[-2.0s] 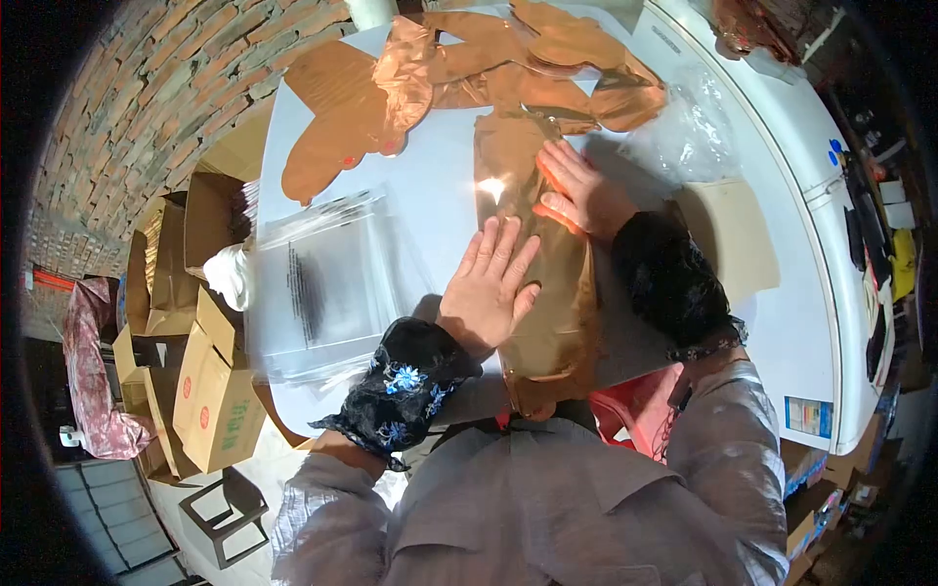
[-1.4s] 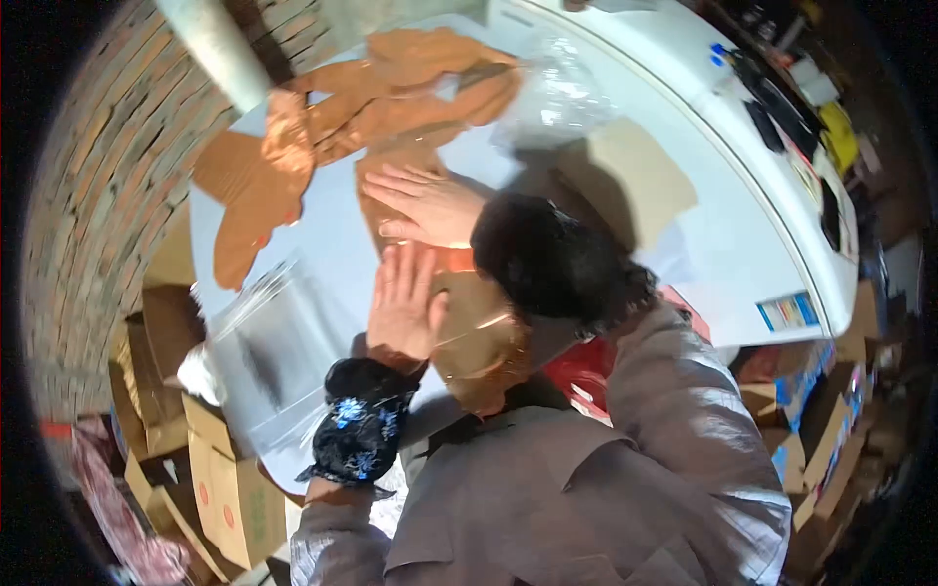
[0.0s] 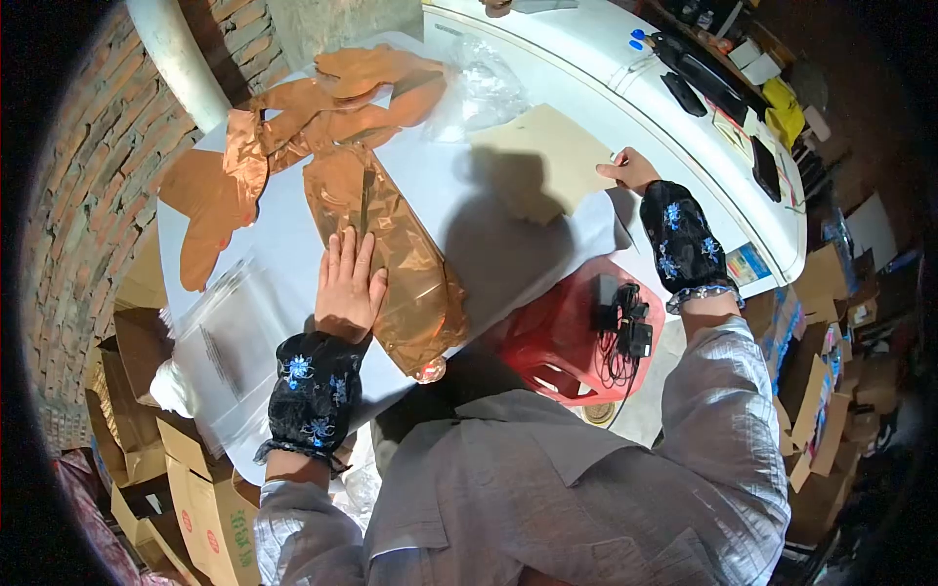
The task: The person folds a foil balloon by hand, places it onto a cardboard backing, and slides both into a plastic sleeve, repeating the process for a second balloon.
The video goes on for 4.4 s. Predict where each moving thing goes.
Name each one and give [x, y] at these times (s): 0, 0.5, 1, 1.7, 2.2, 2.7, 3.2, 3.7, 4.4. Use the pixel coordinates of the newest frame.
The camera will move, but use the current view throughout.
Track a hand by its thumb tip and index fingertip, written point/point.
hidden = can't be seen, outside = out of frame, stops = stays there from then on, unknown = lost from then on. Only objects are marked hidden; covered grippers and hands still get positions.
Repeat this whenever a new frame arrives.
copper foil balloon: [390, 261] [390, 257] [392, 262] [361, 204] [358, 202] [345, 190] [347, 197] [341, 199] [415, 322]
beige cardboard backing card: [542, 161] [547, 164] [577, 193] [401, 295] [392, 295] [388, 262] [385, 262] stops
left hand: [380, 274]/[367, 235] [378, 273]/[366, 234] [378, 273]/[365, 236] [372, 268]/[369, 234] [376, 272]/[371, 238] [379, 280]/[373, 245] [376, 333]/[365, 300] [416, 342]/[392, 304] [425, 380]/[402, 326]
right hand: [597, 167]/[615, 166] [619, 156]/[628, 155] [652, 177]/[639, 173] [461, 297]/[453, 269] [394, 273]/[382, 237] [380, 245]/[367, 217] [380, 247]/[362, 224] [380, 246]/[363, 223] [369, 239]/[353, 219]

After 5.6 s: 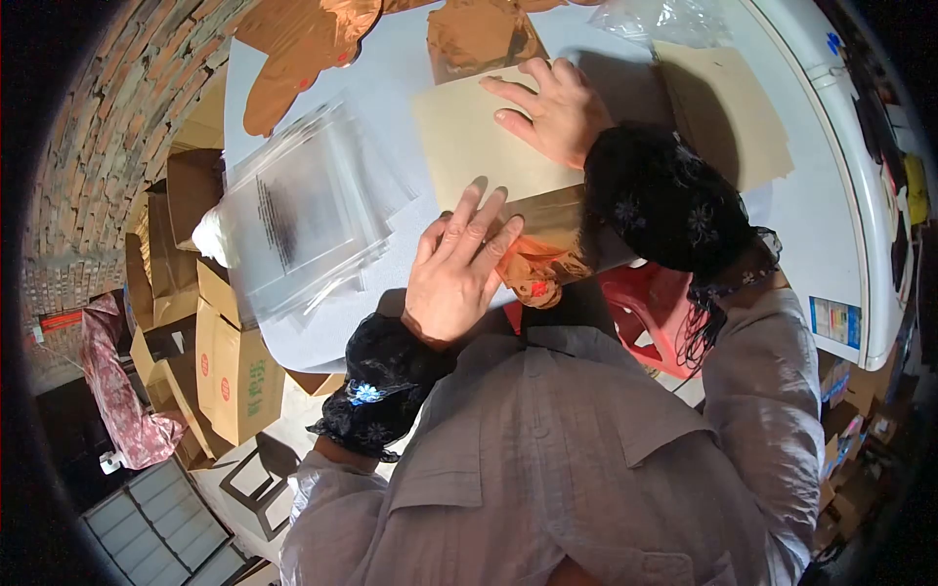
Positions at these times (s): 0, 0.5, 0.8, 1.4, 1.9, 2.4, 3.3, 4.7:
copper foil balloon: [545, 234] [542, 234] [541, 230] [524, 163] [522, 165] [548, 225] [512, 127] [500, 99]
beige cardboard backing card: [498, 135] [495, 133] [498, 132] [472, 112] [459, 118] [503, 134] [433, 100] [417, 78]
left hand: [490, 268]/[521, 219] [478, 252]/[500, 197] [472, 221]/[498, 186] [479, 193]/[468, 188] [473, 190]/[467, 185] [489, 227]/[501, 203] [472, 150]/[471, 143] [459, 121]/[454, 116]
right hand: [506, 114]/[493, 86] [504, 114]/[492, 79] [503, 113]/[490, 77] [506, 119]/[496, 81] [514, 128]/[494, 86] [518, 118]/[495, 80] [527, 103]/[514, 65] [524, 57]/[529, 57]

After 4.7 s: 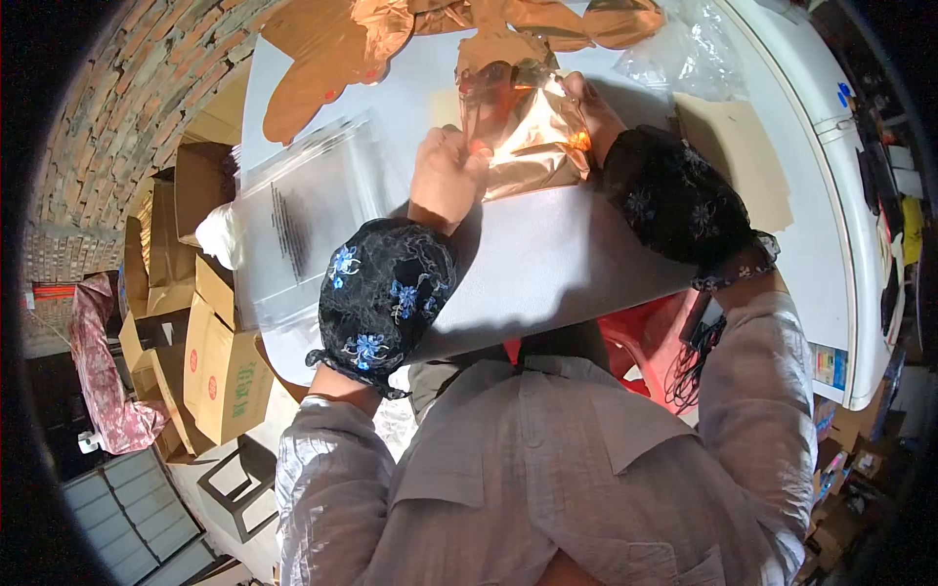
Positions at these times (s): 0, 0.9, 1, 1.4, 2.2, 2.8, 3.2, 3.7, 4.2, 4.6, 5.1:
copper foil balloon: [525, 139] [540, 170] [544, 170] [556, 250] [528, 145] [522, 151] [515, 146] [518, 146] [528, 137] [535, 141] [536, 140]
beige cardboard backing card: [447, 108] [488, 127] [488, 131] [512, 144] [446, 119] [555, 100] stops
left hand: [483, 156]/[477, 150] [490, 203]/[500, 182] [493, 212]/[503, 187] [492, 252]/[508, 233] [485, 180]/[460, 134] [486, 182]/[452, 124] [552, 252]/[540, 193] [541, 237]/[525, 187] [528, 164]/[496, 113] [548, 178]/[529, 116] unknown
right hand: [551, 99]/[555, 99] [533, 143]/[510, 94] [532, 141]/[509, 94] [530, 129]/[510, 93] [542, 148]/[540, 91] [568, 257]/[563, 196] [566, 254]/[564, 195] [569, 249]/[584, 183] [561, 251]/[581, 177] [558, 256]/[577, 174] [594, 123]/[606, 99]

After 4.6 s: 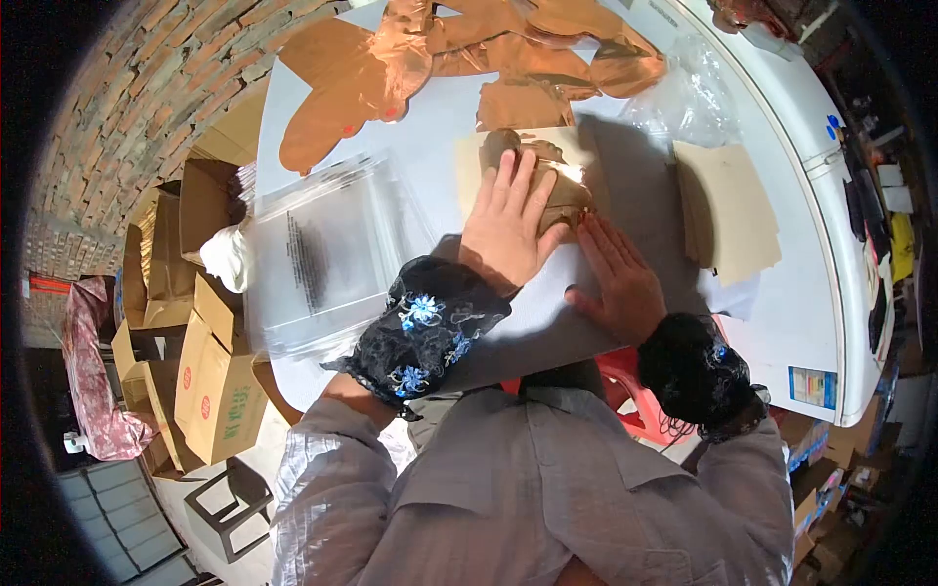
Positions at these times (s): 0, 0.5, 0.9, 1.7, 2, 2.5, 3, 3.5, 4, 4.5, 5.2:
copper foil balloon: [548, 190] [549, 189] [549, 188] [527, 110] [529, 112] [542, 105] [540, 114] [541, 111] [539, 108] [539, 107] [569, 184]
beige cardboard backing card: [569, 149] [569, 149] [569, 115] [528, 187] [532, 196] [540, 192] [543, 206] [548, 205] [545, 204] [546, 207] [519, 258]
right hand: [566, 298]/[586, 222] [601, 173]/[612, 149] [630, 103]/[631, 104] [538, 204]/[535, 172] [526, 215]/[524, 178] [526, 218]/[524, 177] [531, 231]/[528, 187] [531, 233]/[531, 189] [531, 234]/[531, 188] [531, 232]/[529, 188] [532, 239]/[535, 207]

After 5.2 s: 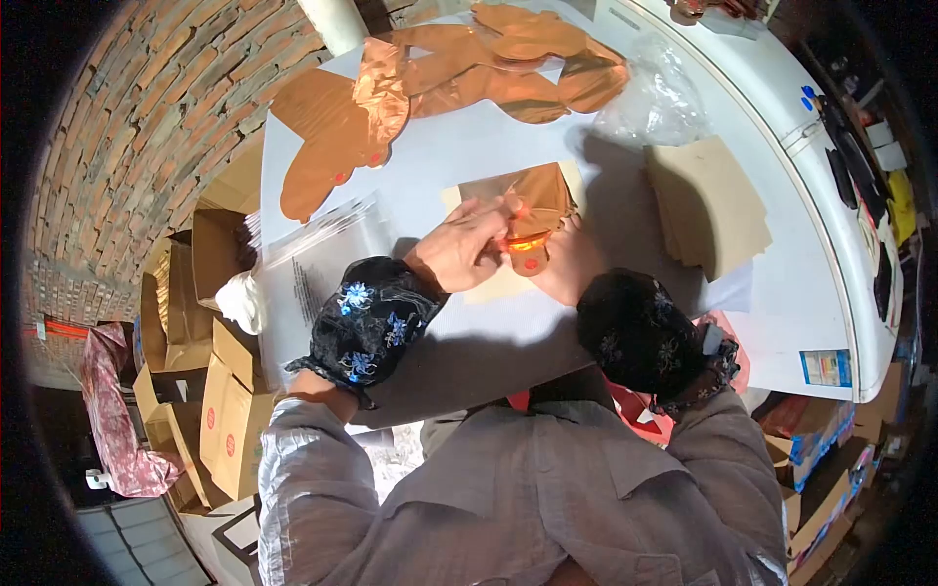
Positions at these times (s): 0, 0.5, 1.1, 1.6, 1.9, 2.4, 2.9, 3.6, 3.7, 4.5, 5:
copper foil balloon: [528, 208] [527, 211] [526, 216] [520, 213] [505, 220] [518, 221] [541, 226] [540, 229] [540, 229] [525, 225] [516, 218]
beige cardboard backing card: [501, 281] [501, 283] [509, 280] [509, 280] [509, 280] [509, 280] [574, 246] [687, 259] [696, 215] [663, 211] [663, 211]
left hand: [492, 251]/[507, 227] [487, 211]/[498, 187] [509, 218]/[494, 182] [512, 223]/[499, 177] [496, 233]/[471, 195] [523, 225]/[512, 185] [524, 225]/[513, 183] [526, 228]/[508, 194] [526, 228]/[507, 195] [507, 257]/[511, 236] [517, 256]/[505, 241]
right hand: [513, 262]/[513, 232] [511, 257]/[515, 227] [573, 194]/[567, 177] [540, 207]/[556, 168] [539, 209]/[553, 168] [549, 203]/[561, 166] [592, 243]/[606, 225] [754, 286]/[746, 283] [758, 256]/[751, 253] [570, 280]/[556, 255] [541, 247]/[553, 248]

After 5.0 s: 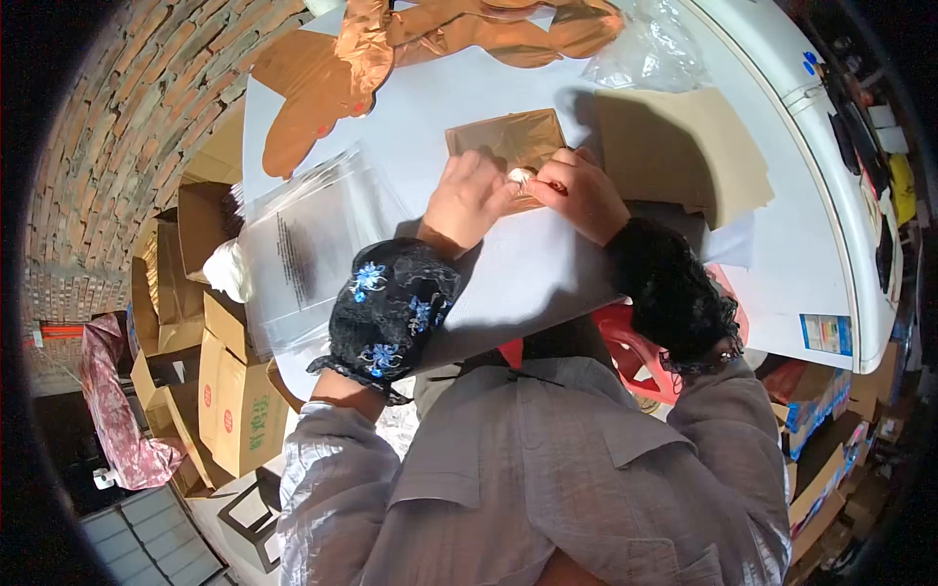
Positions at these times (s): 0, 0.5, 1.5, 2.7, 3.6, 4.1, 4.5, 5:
copper foil balloon: [509, 152] [511, 147] [514, 156] [682, 149] [650, 159] [661, 171] [677, 181] [691, 203]
left hand: [510, 198]/[497, 183] [512, 191]/[511, 181] [507, 214]/[510, 189] [500, 139]/[506, 133] [621, 179]/[625, 179] [621, 187]/[620, 203] [582, 155]/[574, 157] [612, 146]/[597, 141]
right hand: [535, 189]/[548, 190] [530, 211]/[526, 191] [536, 216]/[535, 208] [701, 161]/[696, 159] [668, 182]/[667, 183] [686, 186]/[679, 176] [695, 202]/[692, 187] [716, 221]/[706, 213]

